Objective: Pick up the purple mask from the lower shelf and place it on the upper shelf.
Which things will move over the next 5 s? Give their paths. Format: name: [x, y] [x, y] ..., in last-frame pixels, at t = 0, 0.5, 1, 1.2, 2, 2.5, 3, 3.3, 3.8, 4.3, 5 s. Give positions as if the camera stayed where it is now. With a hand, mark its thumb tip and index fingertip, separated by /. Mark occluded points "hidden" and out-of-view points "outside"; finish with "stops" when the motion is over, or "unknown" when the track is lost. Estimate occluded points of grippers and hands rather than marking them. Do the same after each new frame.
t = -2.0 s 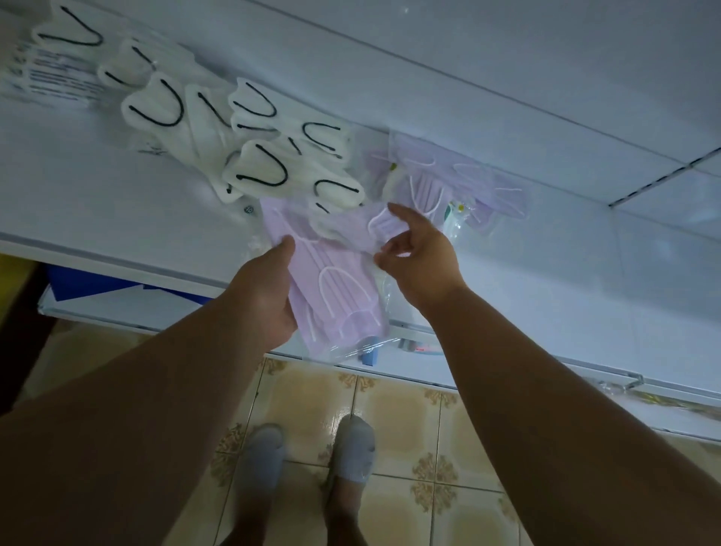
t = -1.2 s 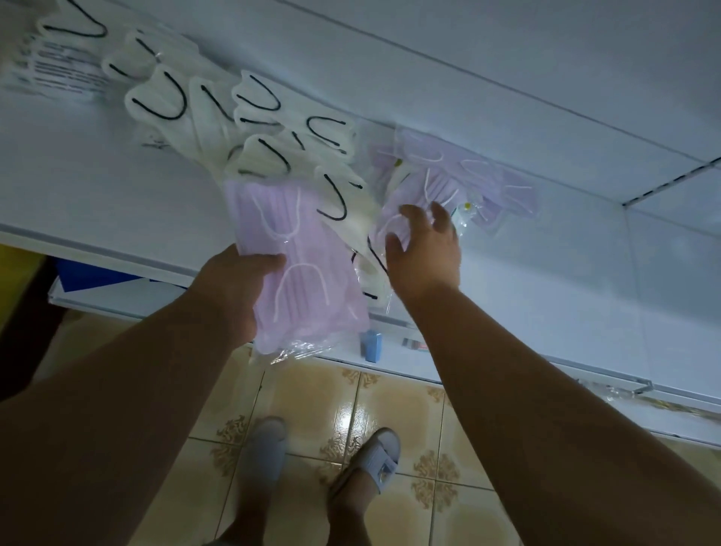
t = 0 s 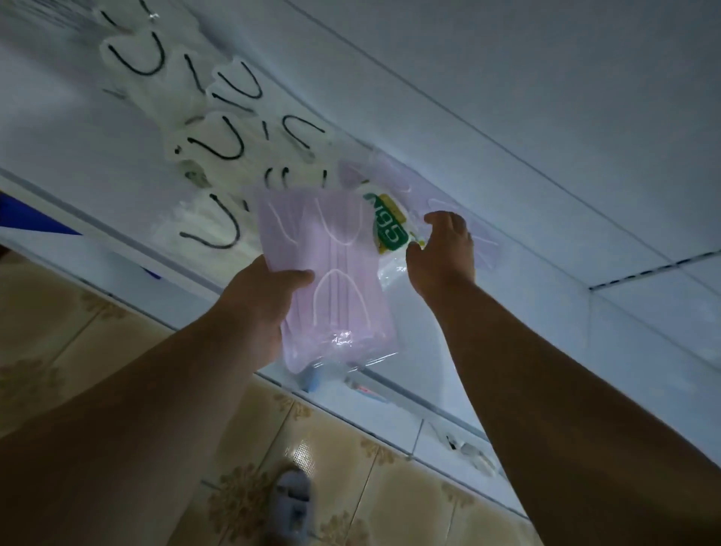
bunch of purple masks: [329, 276] [354, 286] [363, 317] [372, 319] [381, 388] hidden hidden hidden hidden hidden hidden
left hand: [313, 270]/[301, 263] [340, 279]/[329, 267] [351, 309]/[349, 290] [365, 296]/[357, 286] [369, 387]/[367, 345] outside unknown
right hand: [415, 244]/[424, 218] [408, 265]/[438, 257] [475, 320]/[471, 318] [437, 318]/[432, 327] [389, 395]/[440, 351] outside unknown

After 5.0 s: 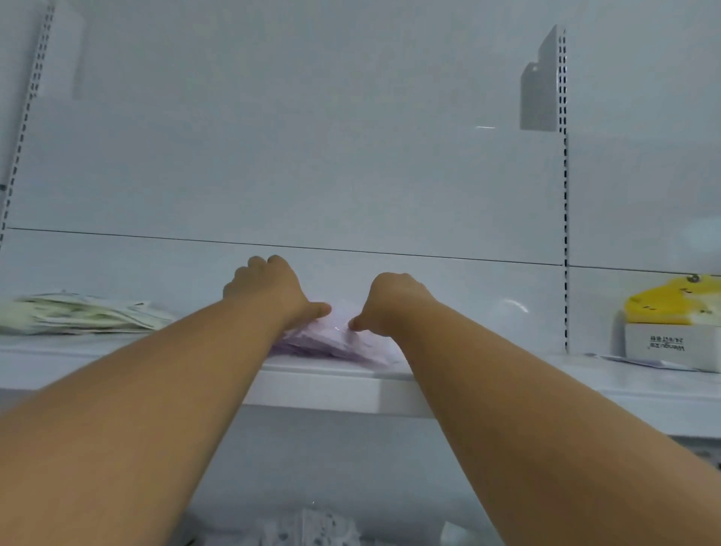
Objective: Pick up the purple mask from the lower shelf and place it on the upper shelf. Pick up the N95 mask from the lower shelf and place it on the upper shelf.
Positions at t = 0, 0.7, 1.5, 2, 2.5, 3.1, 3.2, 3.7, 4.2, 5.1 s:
bunch of purple masks: [336, 335] [168, 395] hidden hidden hidden hidden hidden hidden hidden hidden
left hand: [327, 307]/[276, 279] outside outside outside outside outside outside unknown
right hand: [345, 322]/[374, 309] outside/[217, 531] outside outside outside outside outside unknown

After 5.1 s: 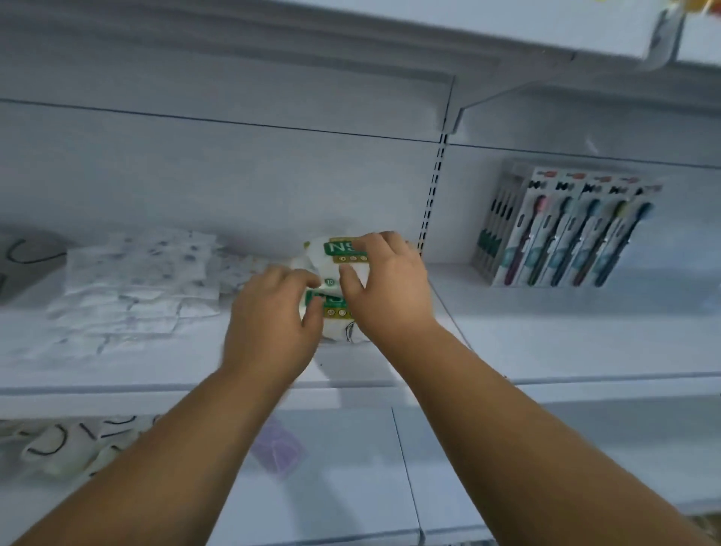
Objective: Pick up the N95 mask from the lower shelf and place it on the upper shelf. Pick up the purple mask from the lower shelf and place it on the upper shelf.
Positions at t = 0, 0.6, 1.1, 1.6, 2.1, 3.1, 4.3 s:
small bunch of purple masks: [276, 447] [276, 447] [276, 447] [276, 447] [266, 458] outside outside
left hand: [313, 299]/[313, 284] outside outside [229, 513]/[232, 500] [244, 521]/[246, 512] outside unknown
right hand: [345, 265]/[354, 246] outside outside [244, 466]/[245, 441] [269, 490]/[269, 475] outside unknown

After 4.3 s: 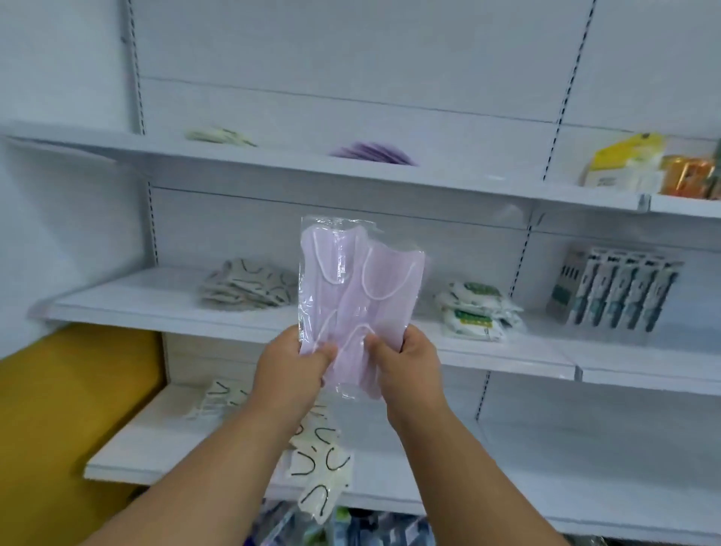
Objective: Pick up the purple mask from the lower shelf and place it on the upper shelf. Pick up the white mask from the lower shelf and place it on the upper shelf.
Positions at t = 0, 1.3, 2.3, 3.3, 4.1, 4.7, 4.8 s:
small bunch of purple masks: [357, 304] [356, 147] hidden hidden hidden hidden hidden
bunch of white masks: [322, 475] [322, 475] [322, 475] [329, 470] [262, 454] [240, 443] [236, 446]
left hand: [333, 345]/[333, 343] [344, 125]/[347, 124] [275, 420]/[285, 411] [305, 477]/[307, 463] [264, 459]/[266, 457] [246, 448]/[246, 451] [238, 450]/[236, 452]
right hand: [370, 337]/[370, 333] [380, 124]/[377, 120] [310, 396]/[309, 394] [319, 479]/[321, 491] [298, 445]/[301, 423] [259, 440]/[257, 444] [266, 435]/[272, 424]

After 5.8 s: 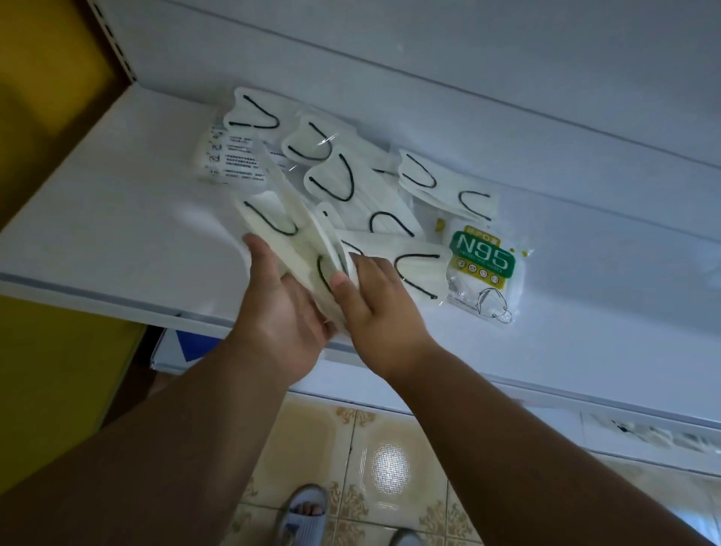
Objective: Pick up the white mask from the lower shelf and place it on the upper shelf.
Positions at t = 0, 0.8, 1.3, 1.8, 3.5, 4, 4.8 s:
bunch of white masks: [299, 242] [289, 286] [307, 316] [342, 383] hidden hidden hidden
left hand: [254, 229]/[337, 241] [270, 269]/[300, 277] [300, 296]/[322, 301] [359, 474]/[353, 428] unknown
right hand: [330, 273]/[336, 263] [338, 305]/[315, 288] [299, 325]/[318, 288] [375, 468]/[394, 451] unknown

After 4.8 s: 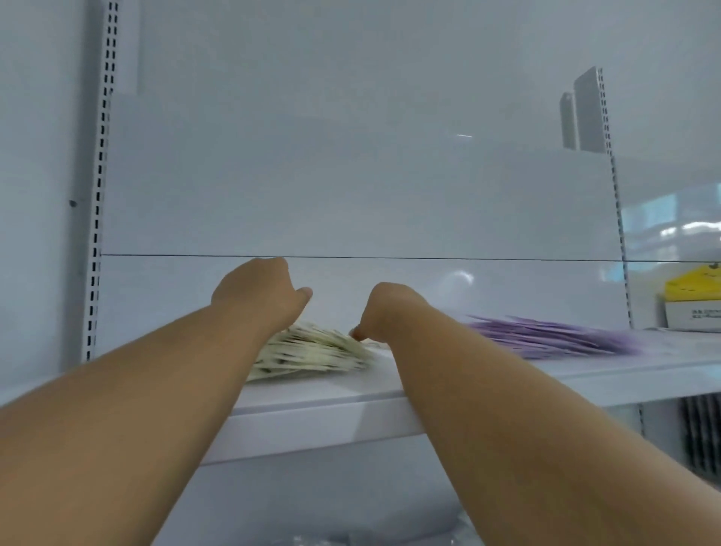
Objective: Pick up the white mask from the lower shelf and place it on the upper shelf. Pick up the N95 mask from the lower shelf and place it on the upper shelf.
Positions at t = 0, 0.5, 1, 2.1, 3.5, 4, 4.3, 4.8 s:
N95 mask pack: outside outside outside outside outside outside outside [709, 527]
left hand: [305, 283]/[280, 286] [418, 345]/[408, 335] outside outside outside outside outside outside/[712, 527]
right hand: [348, 336]/[375, 320] [471, 316]/[462, 306] outside outside outside outside outside outside

